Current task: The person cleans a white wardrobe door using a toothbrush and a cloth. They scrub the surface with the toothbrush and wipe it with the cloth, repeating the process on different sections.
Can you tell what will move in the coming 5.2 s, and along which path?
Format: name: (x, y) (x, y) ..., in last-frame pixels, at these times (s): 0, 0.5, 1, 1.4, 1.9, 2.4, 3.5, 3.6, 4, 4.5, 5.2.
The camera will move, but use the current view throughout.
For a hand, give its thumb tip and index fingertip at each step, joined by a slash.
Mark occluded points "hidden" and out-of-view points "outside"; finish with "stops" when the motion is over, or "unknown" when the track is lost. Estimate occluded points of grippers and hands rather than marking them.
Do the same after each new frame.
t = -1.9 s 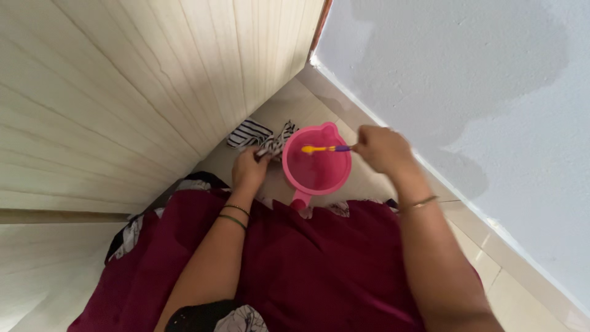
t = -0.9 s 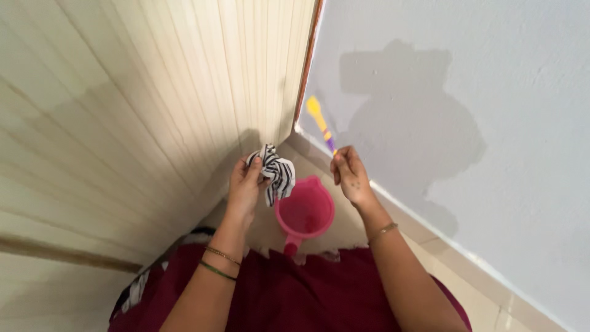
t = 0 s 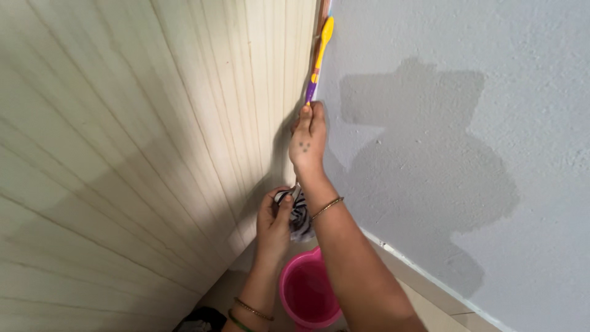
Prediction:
yellow and purple toothbrush: (315, 76) (317, 74) (326, 78) (332, 89) (331, 103) (310, 93) (321, 77) (321, 85) (316, 96) (299, 130) (309, 132)
black and white striped cloth: (297, 213) (298, 214) (300, 210) (299, 212) (298, 213) (296, 215) (288, 210) (291, 208) (286, 209) (275, 215) (282, 219)
left hand: (288, 198)/(290, 191) (286, 186)/(286, 180) (297, 186)/(291, 177) (294, 191)/(290, 181) (293, 194)/(290, 184) (290, 193)/(288, 183) (284, 188)/(278, 178) (283, 185)/(279, 176) (279, 189)/(274, 180) (268, 197)/(265, 188) (278, 209)/(276, 199)
right hand: (306, 110)/(299, 120) (309, 107)/(304, 117) (335, 109)/(332, 113) (338, 118)/(335, 123) (332, 131)/(329, 139) (307, 123)/(300, 128) (311, 108)/(302, 114) (310, 116)/(302, 119) (305, 125)/(298, 127) (290, 158)/(288, 150) (299, 156)/(292, 163)

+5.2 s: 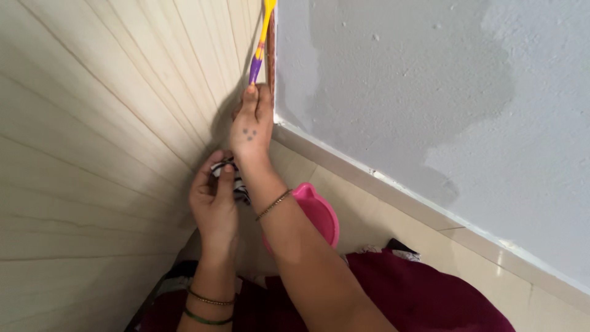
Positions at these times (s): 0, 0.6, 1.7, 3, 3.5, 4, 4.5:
yellow and purple toothbrush: (260, 52) (267, 87) (271, 116) (272, 124) (267, 127) (266, 110) (241, 12)
black and white striped cloth: (236, 183) (234, 178) hidden hidden hidden hidden (258, 209)
left hand: (227, 170)/(224, 156) (238, 181)/(233, 160) (283, 165)/(258, 131) (288, 158)/(261, 133) (281, 160)/(258, 138) (285, 159)/(259, 131) (297, 93)/(249, 42)
right hand: (251, 90)/(243, 103) (257, 113)/(247, 123) (259, 140)/(251, 146) (246, 140)/(239, 144) (243, 140)/(237, 143) (246, 145)/(240, 147) (267, 144)/(262, 145)

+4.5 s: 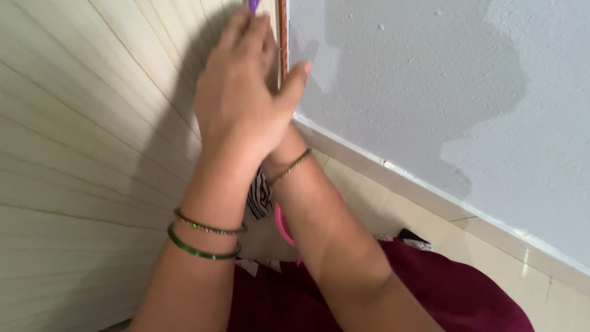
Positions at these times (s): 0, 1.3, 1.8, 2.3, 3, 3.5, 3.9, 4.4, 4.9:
yellow and purple toothbrush: (254, 6) (315, 227) (323, 225) (330, 204) stops
black and white striped cloth: (260, 196) (247, 199) (230, 199) (233, 201) (218, 120) (209, 114) (223, 142) (233, 148) (238, 141)
pink plastic mug: (290, 226) (290, 226) (310, 218) (336, 198) stops
left hand: (302, 75)/(262, 28) (237, 202)/(234, 194) (215, 199)/(217, 188) (235, 182)/(239, 165) (226, 165)/(232, 162) (212, 164)/(215, 155) (221, 167)/(223, 156) (231, 167)/(232, 159) (228, 169)/(223, 158)
right hand: (271, 133)/(267, 135) (336, 212)/(340, 213) (272, 219)/(270, 192) (270, 161)/(265, 149) outside (238, 0)/outside (254, 88)/(253, 81) (264, 101)/(264, 93) (270, 97)/(273, 86)

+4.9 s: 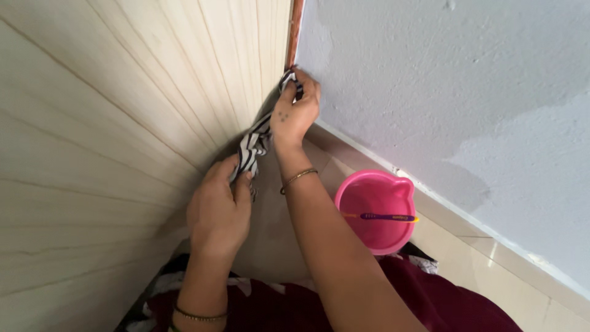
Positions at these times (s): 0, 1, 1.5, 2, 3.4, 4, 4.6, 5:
black and white striped cloth: (257, 140) (254, 147) (266, 147) (267, 146) (251, 145) (264, 154) (256, 154) (246, 188)
left hand: (246, 174)/(240, 160) (248, 174)/(240, 159) (251, 175)/(242, 161) (250, 183)/(242, 164) (237, 165)/(231, 148) (254, 164)/(251, 150) (248, 164)/(246, 147) (221, 228)/(221, 198)
right hand: (293, 87)/(296, 74) (281, 72)/(288, 61) (293, 33)/(294, 27) (283, 34)/(283, 23) (285, 87)/(283, 80) (288, 101)/(284, 96) (280, 110)/(281, 106) (272, 160)/(270, 141)

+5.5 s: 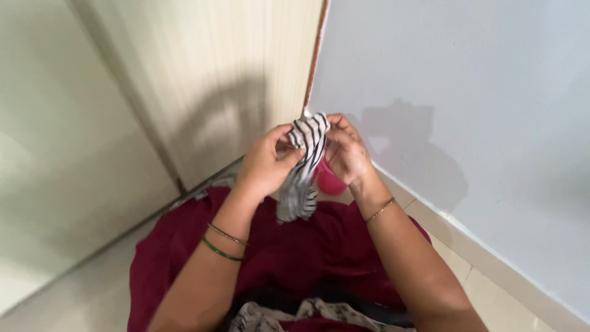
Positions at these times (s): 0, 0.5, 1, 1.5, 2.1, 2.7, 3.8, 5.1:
black and white striped cloth: (305, 161) (257, 162) (243, 179) (215, 97) (214, 116) (219, 78) (209, 58) (249, 102)
left hand: (303, 152)/(293, 127) (246, 111)/(253, 105) (232, 118)/(255, 123) (200, 128)/(191, 115) (199, 145)/(196, 131) (182, 127)/(178, 113) (200, 124)/(175, 104) (222, 133)/(190, 105)
right hand: (327, 131)/(324, 121) (280, 99)/(277, 93) (250, 129)/(258, 120) (222, 92)/(221, 78) (223, 127)/(216, 106) (215, 107)/(207, 81) (202, 93)/(203, 58) (259, 65)/(292, 44)

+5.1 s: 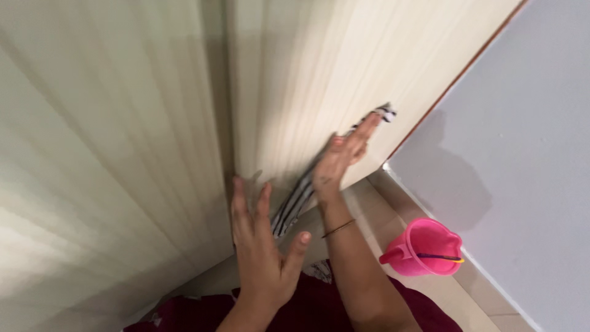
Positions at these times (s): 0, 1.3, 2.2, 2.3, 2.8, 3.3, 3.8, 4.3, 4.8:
yellow and purple toothbrush: (430, 255) (430, 255) hidden hidden hidden (369, 226) (375, 229) (378, 227) (381, 218)
black and white striped cloth: (315, 171) (386, 186) (363, 229) (353, 224) (332, 267) (327, 258) (325, 255) stops
pink plastic mug: (426, 248) (426, 248) (392, 245) (383, 237) (359, 223) (369, 229) stops
left hand: (305, 229)/(265, 182) (382, 192)/(372, 168) (367, 234)/(356, 232) (357, 230)/(346, 228) (332, 229)/(323, 225) (325, 226)/(324, 222) (324, 215)/(326, 211) (330, 215)/(331, 210) (325, 217)/(327, 213)
right hand: (338, 137)/(372, 116) (394, 181)/(380, 165) (363, 239)/(361, 236) (358, 234)/(355, 231) (368, 228)/(365, 226) (392, 234)/(385, 234) (398, 245)/(393, 246) (396, 239)/(392, 245) (400, 237)/(396, 244)

